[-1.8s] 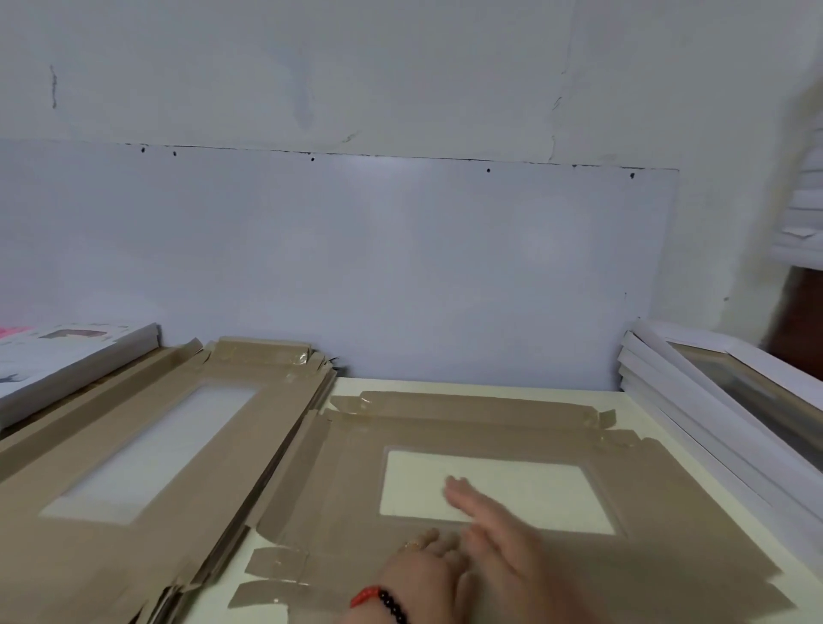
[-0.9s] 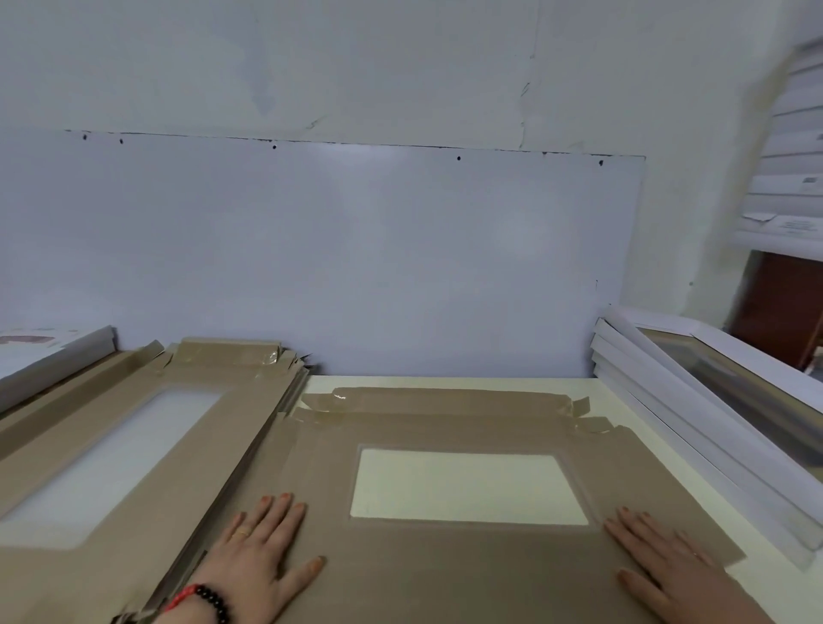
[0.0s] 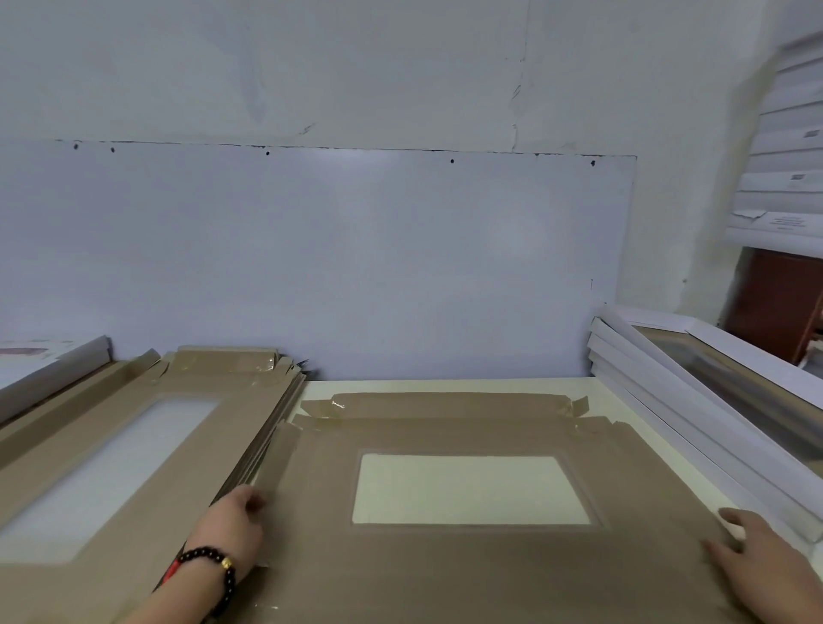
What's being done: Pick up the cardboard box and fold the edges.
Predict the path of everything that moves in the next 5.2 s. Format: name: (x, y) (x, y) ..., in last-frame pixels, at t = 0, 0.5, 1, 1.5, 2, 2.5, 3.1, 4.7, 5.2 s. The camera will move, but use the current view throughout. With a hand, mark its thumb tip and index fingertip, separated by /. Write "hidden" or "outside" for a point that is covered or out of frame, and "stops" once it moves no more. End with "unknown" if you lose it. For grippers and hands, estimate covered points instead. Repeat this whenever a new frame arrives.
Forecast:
brown cardboard box blank with window: (464, 489) (480, 531) (479, 531) (480, 531) (488, 553) (489, 544) (474, 545) hidden (469, 497)
left hand: (245, 522)/(266, 501) (295, 559)/(307, 506) (413, 551)/(404, 499) (295, 485)/(269, 458) (267, 525)/(252, 477) (429, 486)/(432, 437) (379, 477)/(355, 438) unknown
right hand: (701, 546)/(717, 517) (722, 524)/(726, 489) (494, 543)/(485, 492) (658, 483)/(680, 467) (712, 557)/(727, 516) (457, 476)/(437, 438) (524, 467)/(525, 437) unknown

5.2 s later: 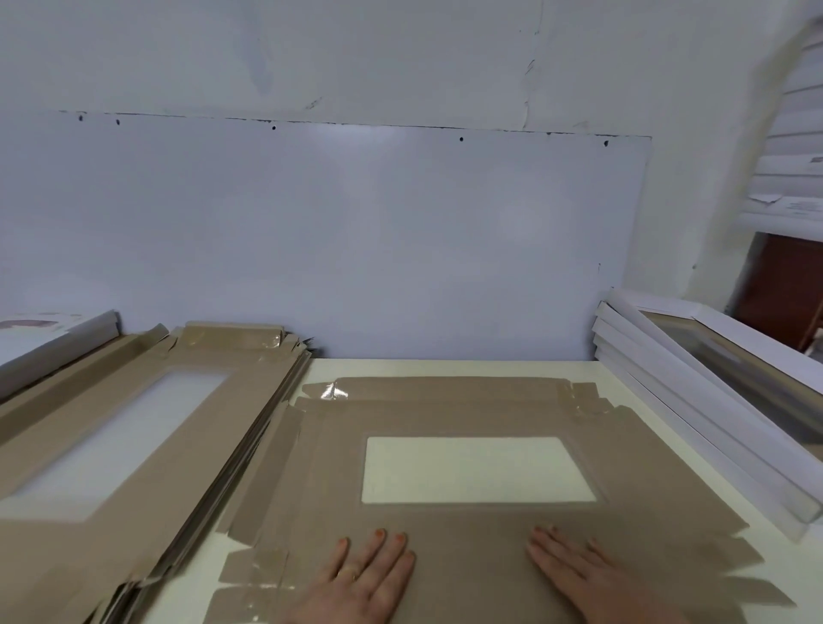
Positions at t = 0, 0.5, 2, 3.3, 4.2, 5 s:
brown cardboard box blank with window: (471, 470) (469, 460) stops
left hand: (401, 597)/(410, 554) (398, 583)/(427, 516) (397, 504)/(386, 455) (412, 518)/(403, 473) (431, 580)/(439, 534) (360, 506)/(347, 504)
right hand: (544, 568)/(532, 553) (537, 606)/(483, 530) (507, 506)/(501, 452) (536, 500)/(514, 434) (460, 597)/(456, 514) (545, 513)/(559, 503)

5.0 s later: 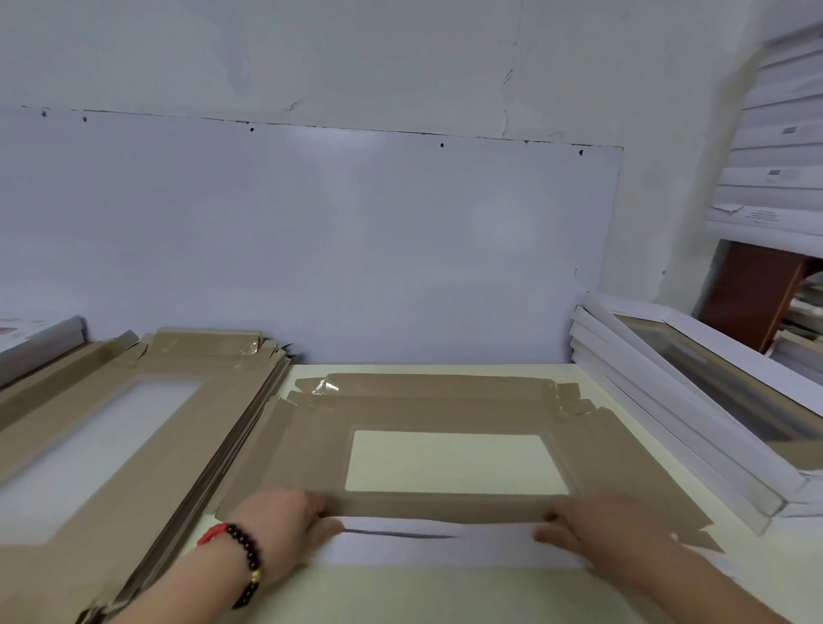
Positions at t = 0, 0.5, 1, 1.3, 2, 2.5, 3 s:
left hand: (341, 516)/(328, 514) (418, 515)/(409, 474) (319, 517)/(316, 468) (288, 513)/(288, 467) (406, 540)/(417, 523) (361, 511)/(366, 503) (317, 500)/(336, 494)
right hand: (526, 517)/(539, 506) (419, 595)/(419, 544) (570, 525)/(570, 472) (619, 523)/(600, 496) (493, 607)/(473, 559) (489, 520)/(498, 518) (525, 490)/(551, 506)

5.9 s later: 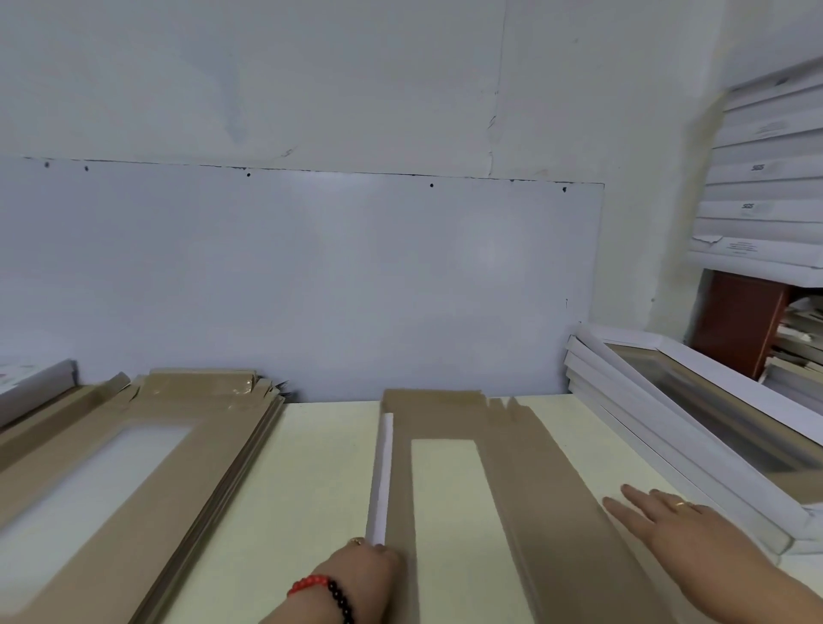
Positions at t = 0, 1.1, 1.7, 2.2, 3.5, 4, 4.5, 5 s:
brown cardboard box blank with window: (460, 521) (468, 505) (450, 518) stops
left hand: (384, 570)/(385, 556) (389, 607)/(401, 577) (379, 568)/(355, 564) (418, 552)/(413, 508) (319, 516)/(319, 525) (381, 607)/(387, 603) (396, 613)/(412, 582) (430, 575)/(400, 576)
right hand: (656, 526)/(586, 486) (500, 604)/(479, 573) (529, 564)/(566, 565) (435, 548)/(429, 500) (572, 517)/(570, 522) (511, 614)/(508, 590) (520, 617)/outside outside/(466, 593)

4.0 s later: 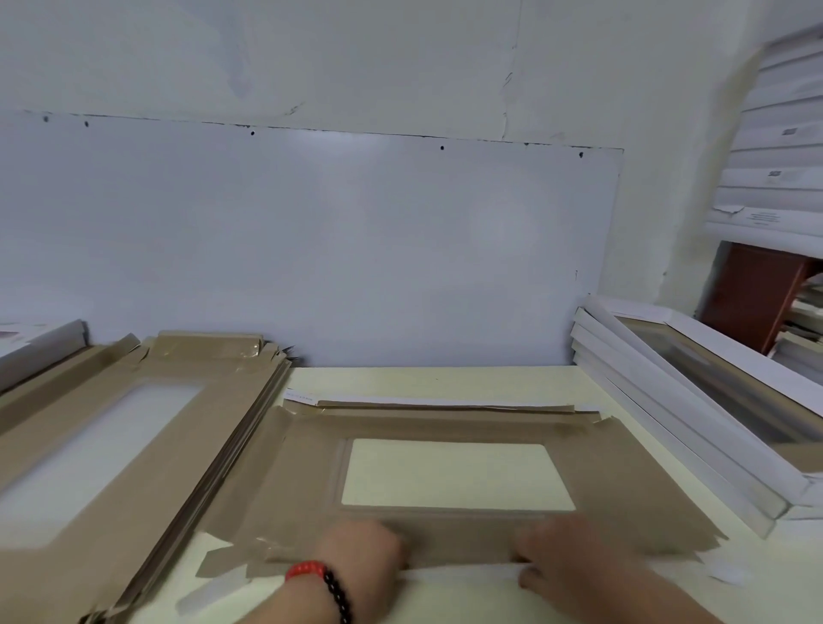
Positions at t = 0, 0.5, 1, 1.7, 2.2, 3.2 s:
left hand: (385, 554)/(390, 551) (399, 559)/(414, 533) (432, 527)/(403, 527) (300, 518)/(299, 468) (320, 561)/(317, 576) (419, 525)/(410, 478)
right hand: (509, 564)/(507, 543) (518, 566)/(488, 622) (440, 582)/(466, 545) (570, 519)/(567, 471) (590, 539)/(571, 556) (422, 517)/(423, 474)

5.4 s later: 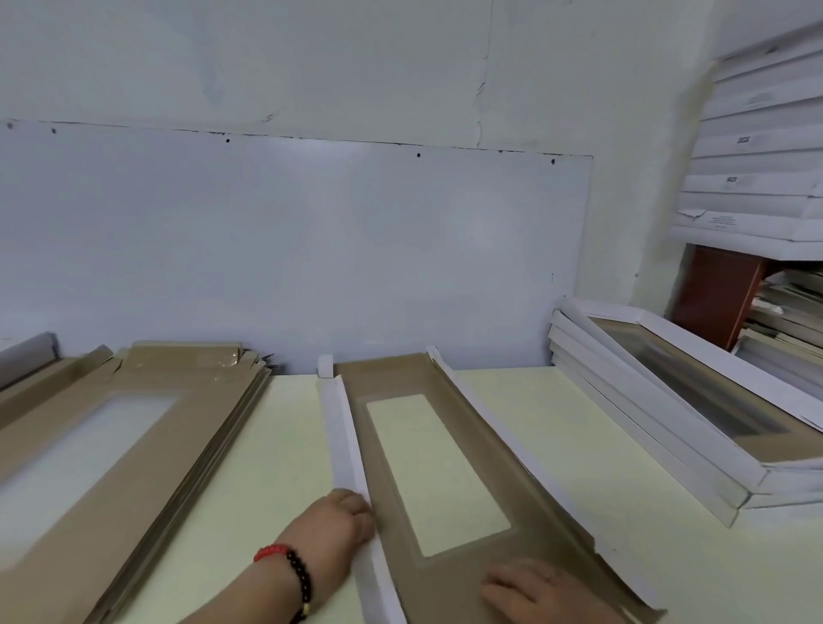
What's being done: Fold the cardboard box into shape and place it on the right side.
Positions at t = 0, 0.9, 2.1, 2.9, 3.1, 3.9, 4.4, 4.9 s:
brown cardboard box blank with window: (428, 466) (426, 437) stops
left hand: (354, 558)/(374, 541) (400, 618)/(380, 536) (394, 513)/(389, 454) (357, 505)/(367, 468) (385, 501)/(381, 473) (407, 568)/(401, 566) (416, 540)/(422, 499) (374, 525)/(389, 502)
right hand: (536, 578)/(544, 604) (481, 619)/(454, 521) (461, 502)/(476, 456) (500, 475)/(499, 451) (504, 478)/(508, 458) (495, 571)/(475, 536) (432, 525)/(430, 523) (537, 520)/(513, 497)

